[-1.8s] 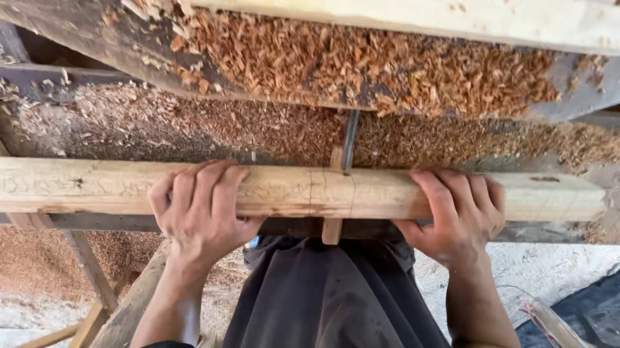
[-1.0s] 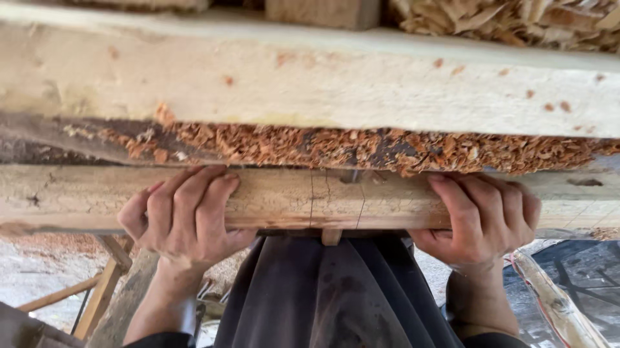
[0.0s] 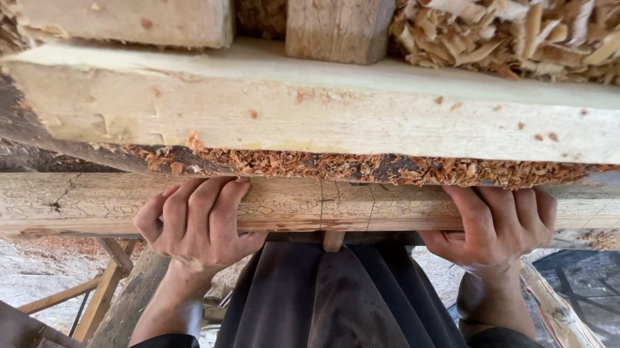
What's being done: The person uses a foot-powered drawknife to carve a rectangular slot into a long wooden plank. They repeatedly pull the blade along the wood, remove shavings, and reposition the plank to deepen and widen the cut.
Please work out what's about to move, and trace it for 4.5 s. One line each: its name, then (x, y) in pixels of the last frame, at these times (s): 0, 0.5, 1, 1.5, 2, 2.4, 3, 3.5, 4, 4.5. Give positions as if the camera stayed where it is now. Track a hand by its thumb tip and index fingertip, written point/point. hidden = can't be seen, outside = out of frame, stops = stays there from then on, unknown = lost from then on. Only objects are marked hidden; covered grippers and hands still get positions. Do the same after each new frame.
long wooden plank with slots: (262, 204) (265, 209) (261, 204) (266, 207) (269, 203) (270, 193) (276, 212) (277, 208) (270, 199) (277, 204)
left hand: (280, 209)/(237, 180) (274, 208)/(243, 187) (275, 211)/(242, 183) (254, 209)/(248, 183) (273, 208)/(250, 179) (291, 202)/(242, 171) (282, 217)/(259, 188) (269, 209)/(259, 184) (293, 206)/(250, 175) (291, 209)/(259, 178)
right hand: (420, 199)/(450, 181) (422, 216)/(443, 192) (419, 211)/(445, 191) (417, 212)/(446, 191) (429, 204)/(456, 186) (420, 205)/(465, 173) (438, 215)/(454, 195) (430, 213)/(457, 194) (434, 207)/(465, 183) (443, 205)/(467, 179)

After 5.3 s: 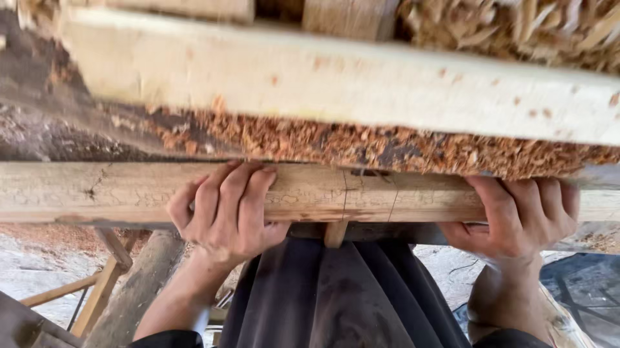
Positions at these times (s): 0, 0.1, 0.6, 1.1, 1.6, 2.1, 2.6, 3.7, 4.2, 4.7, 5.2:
long wooden plank with slots: (281, 192) (281, 195) (286, 210) (288, 206) (290, 204) (291, 199) (284, 181) (281, 182) (278, 184) (252, 182) (282, 204)
left hand: (299, 199)/(262, 169) (294, 199)/(262, 166) (289, 211)/(270, 190) (307, 219)/(271, 184) (296, 205)/(274, 178) (305, 204)/(273, 167) (304, 202)/(267, 165) (296, 192)/(260, 152) (298, 200)/(258, 159) (272, 195)/(226, 155) (298, 206)/(272, 184)
right hand: (446, 199)/(477, 174) (445, 196)/(478, 172) (432, 217)/(460, 189) (449, 211)/(467, 192) (455, 209)/(473, 188) (455, 206)/(484, 183) (446, 198)/(477, 175) (425, 193)/(460, 176) (440, 197)/(468, 177) (409, 192)/(441, 171) (429, 218)/(456, 202)

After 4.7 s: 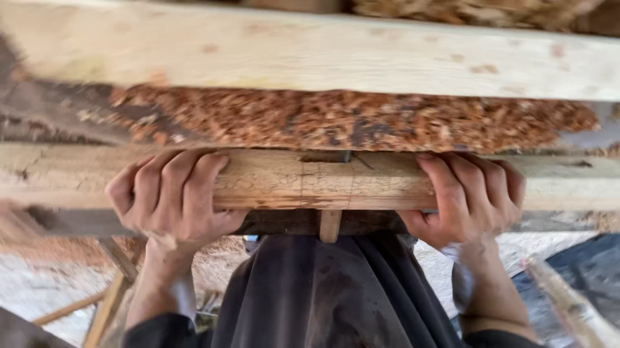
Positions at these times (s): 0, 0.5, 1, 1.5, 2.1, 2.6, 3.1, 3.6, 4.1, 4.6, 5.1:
long wooden plank with slots: (238, 179) (273, 200) (315, 212) (459, 234) (503, 245) (541, 247) (545, 203) (554, 183) (570, 181) (592, 176) (601, 200)
left hand: (260, 190)/(212, 154) (288, 201)/(260, 180) (164, 217)/(96, 195) (289, 227)/(270, 206) (199, 247)/(149, 195) (294, 229)/(264, 198) (268, 205)/(271, 189) (269, 197)/(272, 183) (272, 191)/(269, 176) (270, 177)/(265, 162) (274, 181)/(274, 175)
right hand: (399, 180)/(429, 156) (423, 206)/(449, 188) (476, 214)/(506, 222) (387, 232)/(433, 213) (431, 215)/(455, 194) (373, 227)/(410, 197) (381, 215)/(414, 188) (384, 209)/(416, 184) (384, 207)/(417, 179) (390, 193)/(423, 168) (397, 204)/(423, 174)

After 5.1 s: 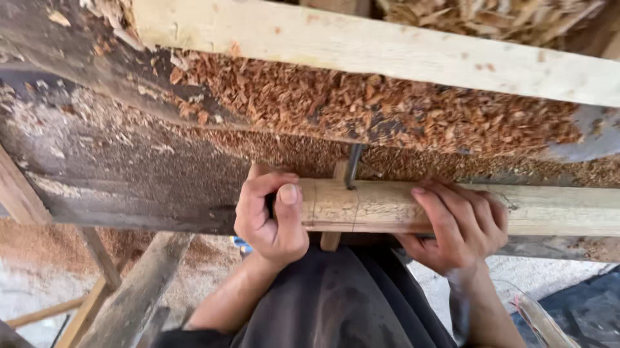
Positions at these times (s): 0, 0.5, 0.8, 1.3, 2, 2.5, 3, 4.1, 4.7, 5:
long wooden plank with slots: (586, 212) (565, 197) (559, 194) (564, 190) (555, 203) (554, 194) (564, 191) (555, 194) (554, 191) (560, 190)
left hand: (285, 180)/(285, 176) (292, 188)/(294, 181) (295, 186)/(295, 178) (292, 176)/(290, 170) (304, 190)/(300, 181) (307, 189)/(304, 179) (302, 177)/(300, 175) (309, 190)/(307, 181) (313, 184)/(312, 178) (308, 179)/(306, 177)
right hand: (397, 216)/(422, 188) (395, 223)/(424, 196) (394, 218)/(425, 192) (397, 210)/(429, 187) (407, 222)/(430, 197) (409, 216)/(434, 198) (410, 208)/(439, 191) (412, 217)/(440, 196) (420, 213)/(446, 191) (418, 206)/(451, 180)

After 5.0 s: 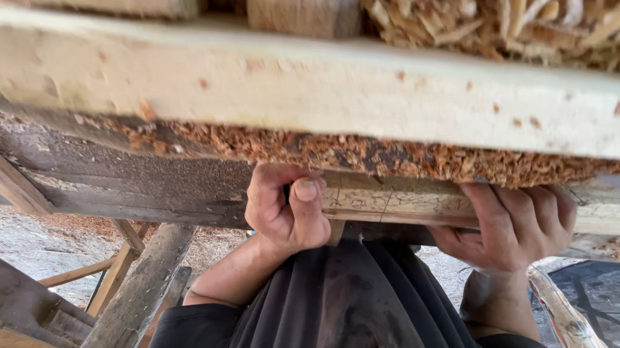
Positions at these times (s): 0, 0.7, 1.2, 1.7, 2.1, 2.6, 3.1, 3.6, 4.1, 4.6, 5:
long wooden plank with slots: (604, 211) (604, 222) (599, 216) (594, 215) (600, 207) (594, 216) (600, 213) (590, 243) (608, 242) (587, 245) (602, 245)
left hand: (304, 183)/(304, 176) (315, 203)/(317, 188) (318, 204)/(320, 187) (315, 205)/(318, 186) (301, 191)/(309, 179) (309, 201)/(321, 181) (299, 189)/(311, 175) (270, 183)/(284, 160) (276, 190)/(294, 166) (264, 182)/(279, 157) (319, 179)/(327, 161)
right hand: (429, 204)/(470, 179) (425, 221)/(458, 196) (430, 222)/(463, 198) (434, 217)/(468, 193) (433, 212)/(474, 186) (434, 214)/(473, 184) (434, 211)/(476, 180) (398, 209)/(443, 179) (403, 208)/(450, 172) (387, 204)/(435, 175) (426, 203)/(477, 170)

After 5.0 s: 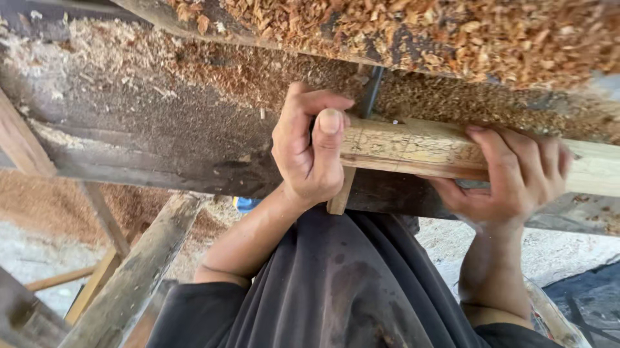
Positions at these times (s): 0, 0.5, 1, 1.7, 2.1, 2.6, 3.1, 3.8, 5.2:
long wooden plank with slots: (601, 170) (562, 238) (499, 252) outside outside (137, 161) (80, 173) (81, 166) (71, 105)
left hand: (334, 118)/(340, 108) (329, 218)/(305, 172) (313, 242)/(300, 241) (375, 298)/(388, 282) (298, 290)/(269, 212) (156, 149)/(160, 113) (241, 226)/(225, 190) (305, 188)/(285, 148) (287, 158)/(259, 123)
right hand: (429, 168)/(477, 133) (374, 204)/(416, 203) (462, 278)/(451, 221) (589, 302)/(618, 281) (362, 252)/(381, 217) (434, 246)/(509, 232) (384, 207)/(439, 179) (463, 221)/(416, 184) (478, 195)/(417, 169)

